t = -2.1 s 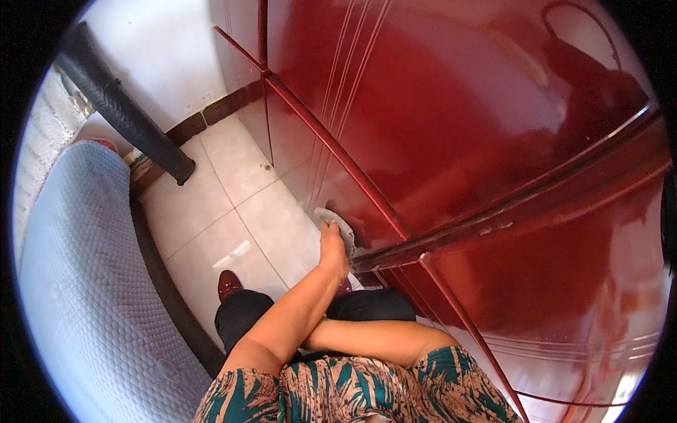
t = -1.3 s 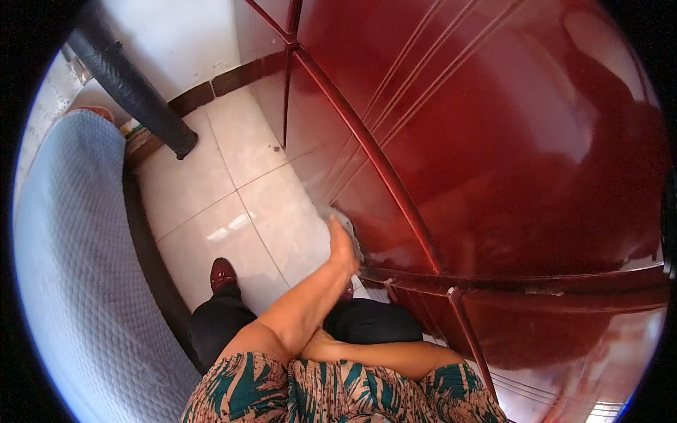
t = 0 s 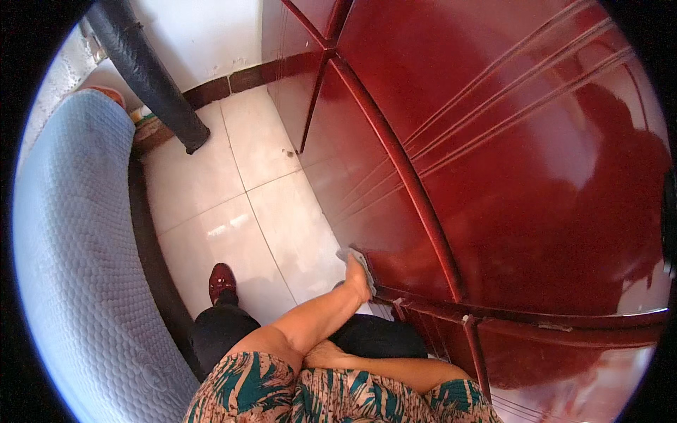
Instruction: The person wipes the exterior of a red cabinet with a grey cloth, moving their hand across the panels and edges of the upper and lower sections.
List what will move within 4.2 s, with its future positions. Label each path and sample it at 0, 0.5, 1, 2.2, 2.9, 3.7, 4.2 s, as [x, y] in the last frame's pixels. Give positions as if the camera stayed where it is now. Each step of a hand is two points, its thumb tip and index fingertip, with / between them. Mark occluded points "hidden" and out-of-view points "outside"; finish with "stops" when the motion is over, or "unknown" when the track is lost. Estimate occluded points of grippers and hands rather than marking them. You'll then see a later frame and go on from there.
grey cloth: [360, 271] [368, 181] [330, 203] [312, 167] [312, 152] [402, 203] [338, 234]
left hand: [347, 247]/[369, 252] [371, 184]/[343, 157] [327, 194]/[320, 186] [311, 159]/[303, 157] [311, 148]/[303, 144] [416, 241]/[391, 187] [333, 223]/[342, 224]
right hand: [298, 361]/[292, 351] [299, 357]/[303, 349] [300, 354]/[298, 344] [306, 354]/[297, 339] [303, 350]/[302, 343] [292, 352]/[285, 335] [300, 355]/[299, 349]

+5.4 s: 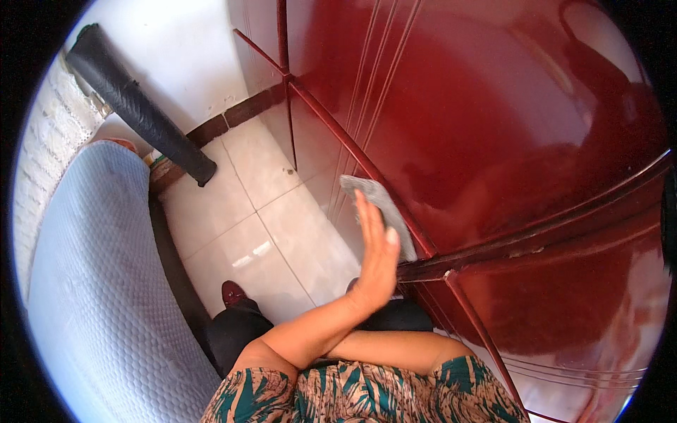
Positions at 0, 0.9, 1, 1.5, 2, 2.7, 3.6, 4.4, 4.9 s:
grey cloth: [381, 215] [353, 174] [331, 144] [297, 160] [328, 217] [370, 243] [385, 293] [432, 208] hidden
left hand: [391, 231]/[364, 197] [376, 200]/[343, 167] [351, 168]/[323, 139] [296, 145]/[299, 148] [321, 202]/[329, 203] [358, 235]/[364, 222] [314, 292]/[325, 276] [321, 290]/[328, 282] unknown
right hand: [300, 344]/[290, 333] [302, 347]/[293, 340] [303, 350]/[299, 344] [304, 345]/[299, 334] [306, 346]/[303, 337] [290, 322]/[283, 310] [400, 308]/[393, 280] [437, 237]/[415, 192] unknown

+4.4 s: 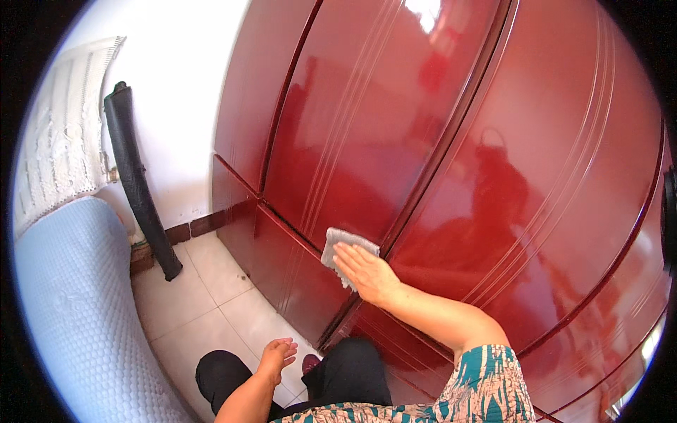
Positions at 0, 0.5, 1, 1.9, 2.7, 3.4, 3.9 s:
grey cloth: [349, 255] [411, 112] [327, 275] [304, 291] [262, 259] [293, 324] [296, 252]
right hand: [355, 271]/[339, 248] [401, 140]/[395, 106] [331, 293]/[317, 274] [308, 309]/[298, 293] [262, 274]/[258, 260] [293, 336]/[288, 324] [298, 271]/[289, 253]

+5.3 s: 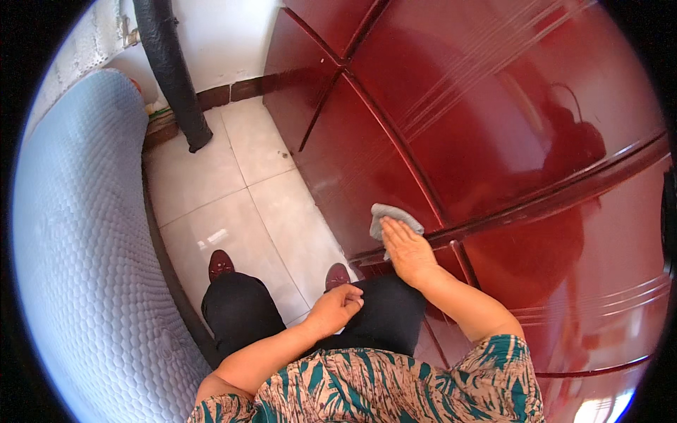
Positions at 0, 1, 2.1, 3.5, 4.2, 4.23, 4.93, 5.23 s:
grey cloth: [394, 227] [344, 230] [630, 299] [493, 237] hidden hidden [591, 326] [645, 288]
left hand: [359, 302]/[358, 293] [343, 298]/[345, 289] [319, 273]/[319, 268] [325, 271]/[324, 268] [324, 270]/[324, 266] [324, 271]/[325, 267] [320, 278]/[318, 272] [320, 279]/[317, 272]
right hand: [392, 249]/[384, 229] [343, 246]/[340, 231] [596, 300]/[629, 281] [488, 263]/[488, 231] unknown

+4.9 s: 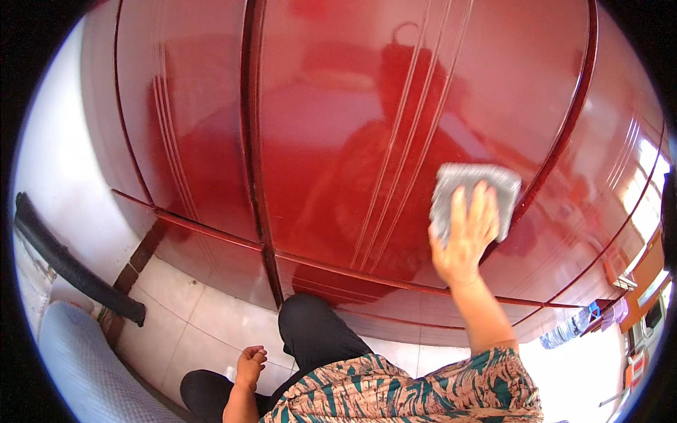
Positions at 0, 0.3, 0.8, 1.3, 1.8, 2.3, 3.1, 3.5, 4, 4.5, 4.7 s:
grey cloth: [475, 203] [470, 111] [368, 254] [352, 254] [299, 270] [393, 305] [303, 290] [374, 310] [346, 286] [369, 179] [516, 131]
left hand: [262, 352]/[261, 349] [265, 353]/[263, 350] [269, 356]/[267, 353] [273, 358]/[269, 353] [279, 362]/[274, 357] [286, 366]/[280, 358] [285, 372]/[278, 366] [287, 371]/[279, 363] stops
right hand: [433, 229]/[457, 192] [434, 150]/[451, 97] [377, 275]/[353, 253] [358, 279]/[335, 256] [312, 294]/[292, 277] [408, 319]/[385, 309] [320, 305]/[302, 296] [390, 325]/[372, 317] [362, 303]/[339, 292] [376, 207]/[351, 176] [473, 158]/[493, 122]

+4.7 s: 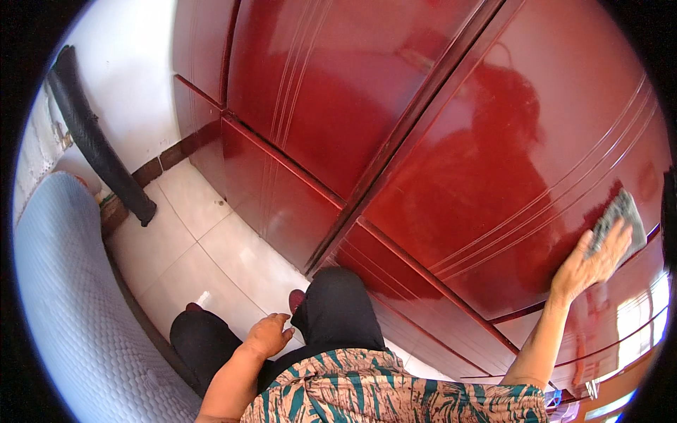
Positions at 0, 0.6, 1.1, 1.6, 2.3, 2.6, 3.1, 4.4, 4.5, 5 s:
grey cloth: [618, 228] [437, 119] [476, 145] [601, 47] [454, 196] [430, 52] [337, 106] [240, 254] [214, 268] [283, 187]
left hand: [290, 330]/[285, 317] [285, 327]/[280, 316] [286, 323]/[280, 313] [280, 320]/[273, 311] [285, 328]/[279, 316] [287, 331]/[281, 319] [294, 330]/[288, 318] [226, 257]/[231, 249] [215, 260]/[214, 257] [301, 192]/[272, 181]
right hand: [578, 227]/[607, 211] [443, 160]/[421, 113] [471, 185]/[458, 139] [570, 63]/[583, 28] [447, 228]/[437, 189] [402, 94]/[399, 45] [346, 137]/[323, 110] [259, 240]/[258, 236] [263, 258]/[266, 244] [257, 327]/[243, 314]

